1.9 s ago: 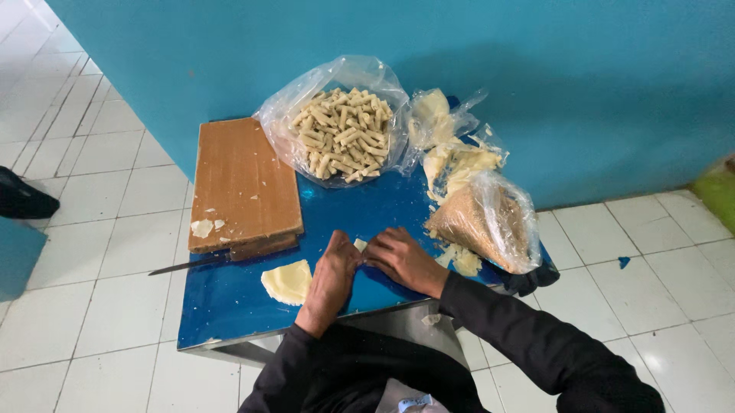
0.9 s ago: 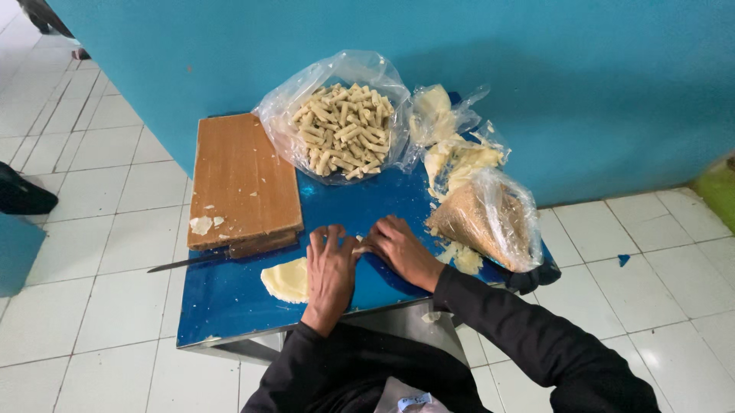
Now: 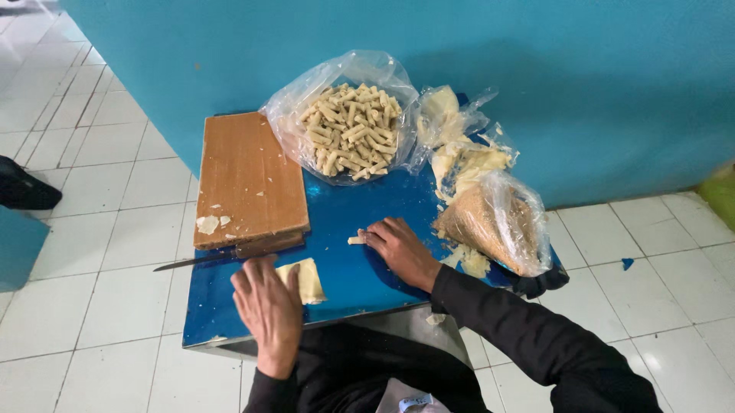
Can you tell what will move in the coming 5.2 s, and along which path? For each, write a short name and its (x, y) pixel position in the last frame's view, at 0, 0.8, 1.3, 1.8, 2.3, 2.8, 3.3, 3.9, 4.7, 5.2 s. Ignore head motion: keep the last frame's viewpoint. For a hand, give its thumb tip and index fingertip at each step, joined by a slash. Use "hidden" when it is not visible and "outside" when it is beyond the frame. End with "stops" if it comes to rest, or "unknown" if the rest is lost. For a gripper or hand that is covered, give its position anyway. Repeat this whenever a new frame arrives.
small rolled pastry: (357, 240) (370, 125) hidden hidden hidden hidden hidden hidden hidden hidden
stack of pale yellow pastry wrappers: (302, 281) (306, 272) (326, 256) (333, 262) (334, 260) (345, 266) (348, 268) (297, 274) (281, 274) (281, 274)
thin pastry wrapper: hidden hidden hidden hidden hidden hidden hidden (386, 221) (374, 251) (370, 256)
left hand: (300, 268)/(274, 258) (297, 269)/(281, 260) (303, 257)/(313, 243) (339, 259)/(326, 245) (341, 259)/(327, 246) (336, 260)/(336, 255) (342, 262)/(340, 254) (292, 270)/(277, 257) (390, 293)/(375, 260) (380, 291)/(366, 261)
right hand: (372, 245)/(359, 231) (379, 138)/(369, 120) (334, 259)/(333, 250) (349, 254)/(346, 254) (349, 259)/(346, 257) (357, 252)/(353, 256) (363, 251)/(361, 257) (394, 228)/(394, 226) (372, 228)/(374, 226) (373, 258)/(378, 252)

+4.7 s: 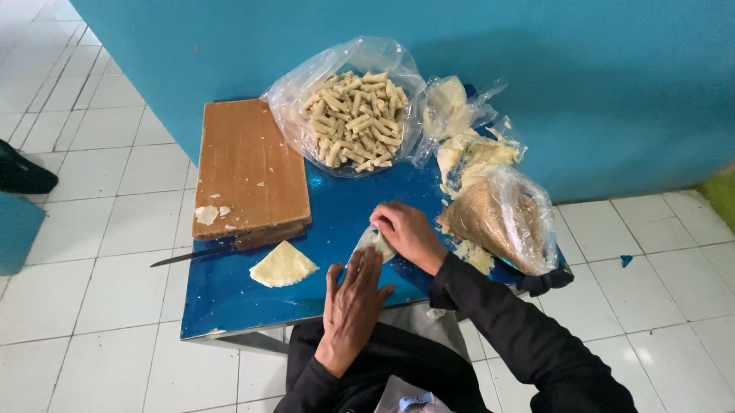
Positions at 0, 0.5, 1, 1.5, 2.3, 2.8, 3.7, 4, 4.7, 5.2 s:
left hand: (390, 287)/(377, 253) (380, 285)/(368, 254) (381, 290)/(371, 256) (382, 289)/(375, 254) (383, 287)/(374, 255) (371, 267)/(366, 254) (353, 262)/(350, 261) (358, 254)/(354, 249) (374, 266)/(369, 247) (370, 261)/(370, 249)
right hand: (374, 221)/(376, 219) (375, 251)/(380, 246) (466, 176)/(448, 179) (455, 170)/(454, 169) (385, 249)/(363, 231) (535, 221)/(522, 224) (492, 210)/(498, 207) (368, 255)/(372, 248) (419, 266)/(394, 255) (420, 264)/(401, 248)

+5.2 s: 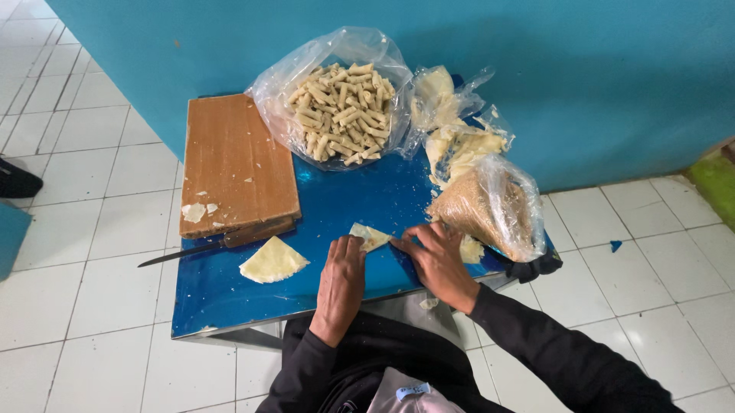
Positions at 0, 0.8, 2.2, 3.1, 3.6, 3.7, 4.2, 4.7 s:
stack of pale yellow pastry wrappers: (273, 262) (273, 262) (273, 262) (273, 262) (280, 258) (285, 255) (337, 235) (346, 242)
thin pastry wrapper: (370, 239) (365, 236) (358, 236) (343, 228) (345, 161) (359, 96) (389, 94) (389, 94)
left hand: (362, 254)/(362, 242) (358, 237)/(360, 237) (357, 248)/(353, 235) (271, 266)/(248, 258) (265, 257)/(252, 253) (275, 249)/(263, 245) (320, 235)/(324, 223) (331, 244)/(322, 234)
right hand: (412, 255)/(393, 240) (371, 233)/(375, 229) (368, 236)/(368, 226) (354, 233)/(345, 223) (354, 153)/(352, 147) (367, 99)/(362, 81) (346, 242)/(345, 228) (371, 219)/(367, 217)

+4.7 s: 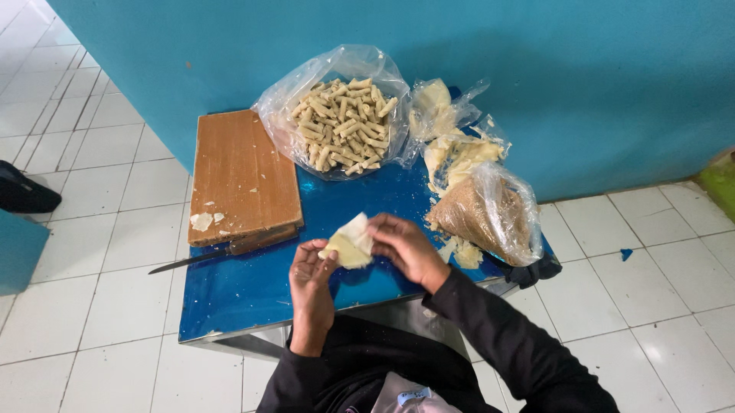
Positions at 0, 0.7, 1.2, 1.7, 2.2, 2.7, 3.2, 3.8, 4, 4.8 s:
stack of pale yellow pastry wrappers: (347, 249) (344, 256) (332, 261) (328, 256) (336, 251) (328, 254) (312, 265) (336, 264) (329, 260) (343, 260)
thin pastry wrapper: (358, 231) (356, 245) (372, 229) (349, 235) (356, 224) stops
thin pastry wrapper: hidden hidden hidden hidden hidden (369, 225) (355, 239) (360, 234) stops
thin pastry wrapper: hidden hidden hidden hidden hidden hidden hidden (344, 247) (373, 233) (364, 243)
left hand: (333, 252)/(324, 243) (332, 262)/(326, 252) (315, 265)/(309, 253) (309, 259)/(315, 241) (343, 259)/(324, 241) (311, 253)/(309, 252) (298, 258)/(294, 258) (328, 255)/(323, 248) (321, 262)/(313, 250) (335, 265)/(319, 253)
right hand: (373, 227)/(369, 226) (368, 245)/(364, 243) (394, 216)/(394, 202) (349, 239)/(344, 223) (352, 249)/(346, 246) (389, 212)/(387, 212) (365, 260)/(357, 249) (349, 255)/(350, 254) (380, 227)/(377, 223) (356, 265)/(363, 264)

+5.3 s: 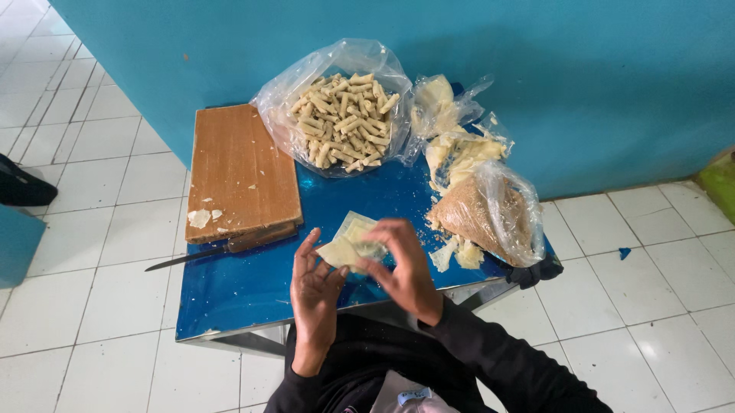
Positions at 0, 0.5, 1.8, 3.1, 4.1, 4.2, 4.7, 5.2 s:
stack of pale yellow pastry wrappers: (341, 254) (352, 265) (315, 284) hidden hidden hidden hidden hidden
thin pastry wrapper: hidden hidden (372, 215) hidden (367, 252) stops
left hand: (347, 270)/(318, 229) (338, 279)/(317, 231) (320, 280)/(316, 276) (358, 265)/(350, 247) (376, 290)/(367, 262) (375, 290)/(367, 263) (372, 290)/(356, 259) (366, 289)/(353, 262)
right hand: (362, 257)/(368, 236) (375, 243)/(367, 246) (378, 219)/(374, 217) (371, 257)/(378, 255) (471, 156)/(471, 157) (468, 157)/(468, 157) (423, 210)/(391, 215) (397, 251)/(373, 236)

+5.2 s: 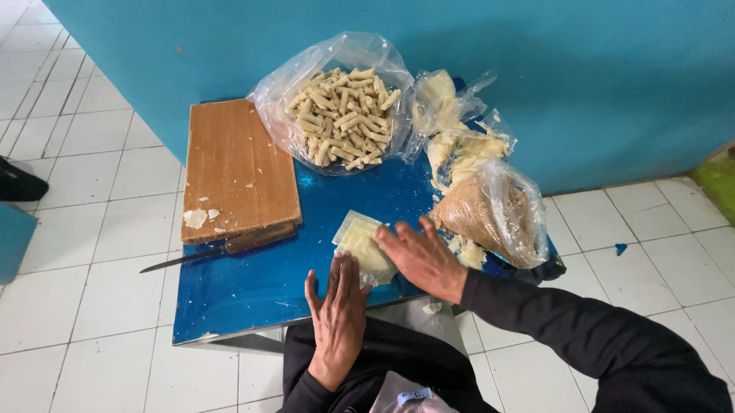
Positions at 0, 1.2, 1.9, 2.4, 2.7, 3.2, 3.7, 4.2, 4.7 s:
left hand: (366, 288)/(353, 261) (368, 284)/(349, 251) (357, 273)/(348, 251) (353, 274)/(337, 255) (350, 279)/(335, 271) (347, 275)/(343, 268) (356, 272)/(350, 259) (364, 285)/(361, 263) (361, 285)/(363, 267)
right hand: (397, 249)/(373, 234) (386, 226)/(349, 217) (392, 243)/(356, 232) (531, 207)/(511, 208) (515, 230)/(512, 229) (511, 225)/(509, 226) (366, 271)/(365, 268) (412, 291)/(388, 273) (397, 275)/(398, 264)

